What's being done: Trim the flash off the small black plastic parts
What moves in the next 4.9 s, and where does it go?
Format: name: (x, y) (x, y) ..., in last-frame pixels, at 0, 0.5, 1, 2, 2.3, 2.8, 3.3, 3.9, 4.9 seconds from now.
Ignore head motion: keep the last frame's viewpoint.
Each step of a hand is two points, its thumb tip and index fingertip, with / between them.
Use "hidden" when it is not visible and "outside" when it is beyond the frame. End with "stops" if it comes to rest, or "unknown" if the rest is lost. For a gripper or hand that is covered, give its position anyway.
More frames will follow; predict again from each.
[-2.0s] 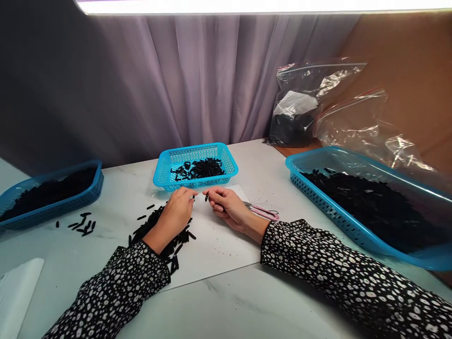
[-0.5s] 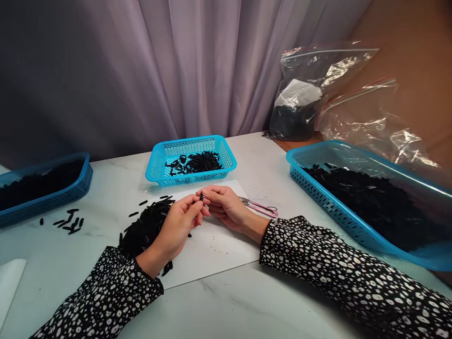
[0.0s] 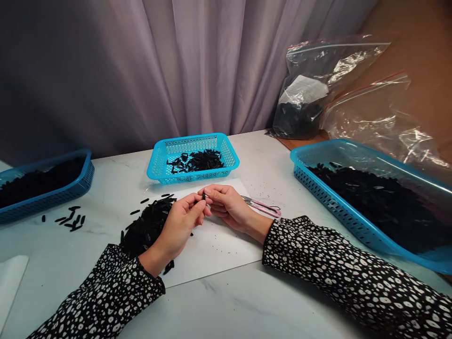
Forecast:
left hand: (209, 201)/(209, 210) (208, 200)/(208, 211) (201, 196)/(200, 205) (200, 203)/(196, 215) (205, 199)/(199, 208) (203, 194)/(197, 203) (198, 198)/(195, 211) (205, 197)/(198, 209) (203, 195)/(201, 206)
right hand: (204, 189)/(199, 196) (204, 190)/(199, 196) (202, 195)/(201, 198) (204, 202)/(210, 208) (207, 197)/(211, 202) (203, 196)/(199, 198) (204, 198)/(201, 202) (205, 198)/(207, 202) (201, 189)/(203, 198)

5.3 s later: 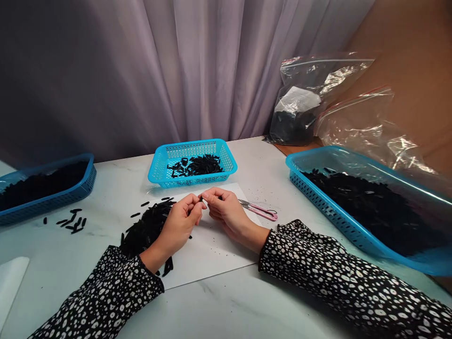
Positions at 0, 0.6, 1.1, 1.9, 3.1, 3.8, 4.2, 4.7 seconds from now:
left hand: (206, 203)/(204, 210) (201, 205)/(202, 194) (202, 205)/(196, 178) (198, 196)/(194, 191) (194, 210)/(190, 220) (191, 191)/(194, 202) (201, 199)/(202, 189) (201, 196)/(201, 195)
right hand: (201, 192)/(206, 202) (211, 183)/(219, 199) (197, 197)/(201, 205) (208, 190)/(211, 194) (204, 192)/(203, 194) (209, 190)/(210, 194) (199, 195)/(199, 201) (205, 190)/(201, 193)

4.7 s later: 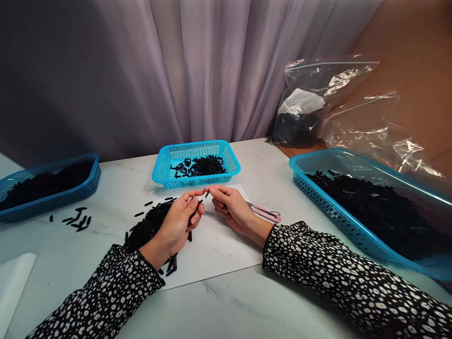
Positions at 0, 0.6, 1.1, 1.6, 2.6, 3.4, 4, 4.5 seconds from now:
bunch of small black plastic parts: (224, 204) (223, 204) (220, 209) (224, 205) (223, 207) (221, 205) (219, 199) (222, 195)
handful of small black plastic parts: (192, 215) (189, 215) (186, 203) (191, 215) stops
left hand: (204, 196)/(204, 194) (204, 196)/(197, 197) (204, 198)/(197, 198) (202, 197)/(199, 190) (209, 199)/(203, 205) (209, 205)/(205, 201) (204, 197)/(196, 206) (202, 200)/(200, 192)
right hand: (208, 190)/(205, 193) (211, 190)/(209, 192) (204, 194)/(207, 197) (212, 194)/(212, 192) (211, 196)/(212, 198) (210, 189)/(207, 195) (201, 200)/(203, 199) (208, 193)/(205, 192)

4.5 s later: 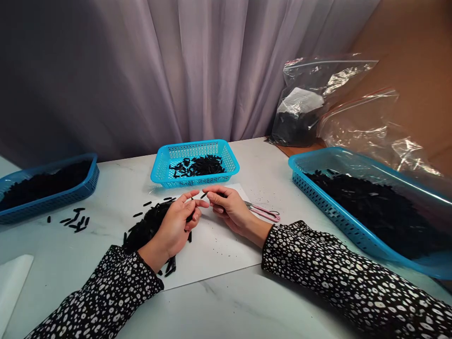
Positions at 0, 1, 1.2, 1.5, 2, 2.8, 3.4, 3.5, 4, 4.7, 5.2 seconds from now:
bunch of small black plastic parts: (221, 195) (217, 208) (218, 208) (220, 207) (221, 204) (220, 196) (221, 194) (221, 194) (219, 205) (223, 193) (223, 193)
left hand: (200, 200)/(199, 192) (210, 202)/(203, 208) (208, 202)/(204, 209) (196, 206)/(198, 202) (204, 195)/(201, 206) (197, 191)/(196, 199) (203, 204)/(203, 196) (206, 201)/(205, 195) (199, 194)/(194, 198) (193, 191)/(195, 190) (201, 196)/(200, 192)
right hand: (207, 193)/(204, 192) (205, 190)/(209, 201) (204, 194)/(206, 201) (207, 193)/(204, 196) (208, 189)/(211, 196) (202, 195)/(203, 199) (206, 192)/(203, 191) (206, 193)/(203, 191) (207, 187)/(214, 198) (207, 190)/(202, 189) (207, 189)/(203, 191)

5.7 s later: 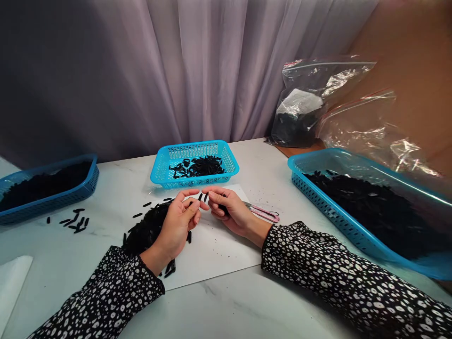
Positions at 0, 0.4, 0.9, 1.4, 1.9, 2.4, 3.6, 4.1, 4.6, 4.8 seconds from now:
bunch of small black plastic parts: (222, 208) (217, 208) (218, 198) (221, 200) (222, 203) stops
left hand: (204, 199)/(199, 193) (206, 200)/(199, 194) (206, 201)/(199, 203) (201, 202)/(200, 190) (204, 199)/(195, 203) (203, 204)/(201, 201) (200, 214)/(199, 201) (204, 202)/(198, 194) (202, 198)/(193, 188) (203, 197)/(197, 196)
right hand: (207, 194)/(203, 193) (206, 189)/(211, 200) (201, 197)/(206, 201) (209, 189)/(206, 194) (211, 184)/(214, 198) (206, 192)/(206, 196) (205, 193)/(205, 197) (209, 189)/(206, 193) stops

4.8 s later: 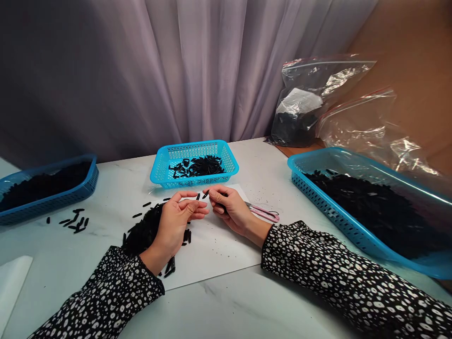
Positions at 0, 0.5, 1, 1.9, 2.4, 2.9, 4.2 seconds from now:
left hand: (202, 197)/(196, 195) (205, 200)/(197, 200) (204, 198)/(198, 203) (205, 201)/(199, 201) (205, 201)/(199, 201) (198, 198)/(195, 201) (160, 179)/(159, 179)
right hand: (208, 191)/(205, 193) (206, 192)/(202, 196) (205, 194)/(207, 200) (205, 192)/(215, 204) (205, 191)/(212, 203) (210, 182)/(206, 187) (151, 168)/(162, 174)

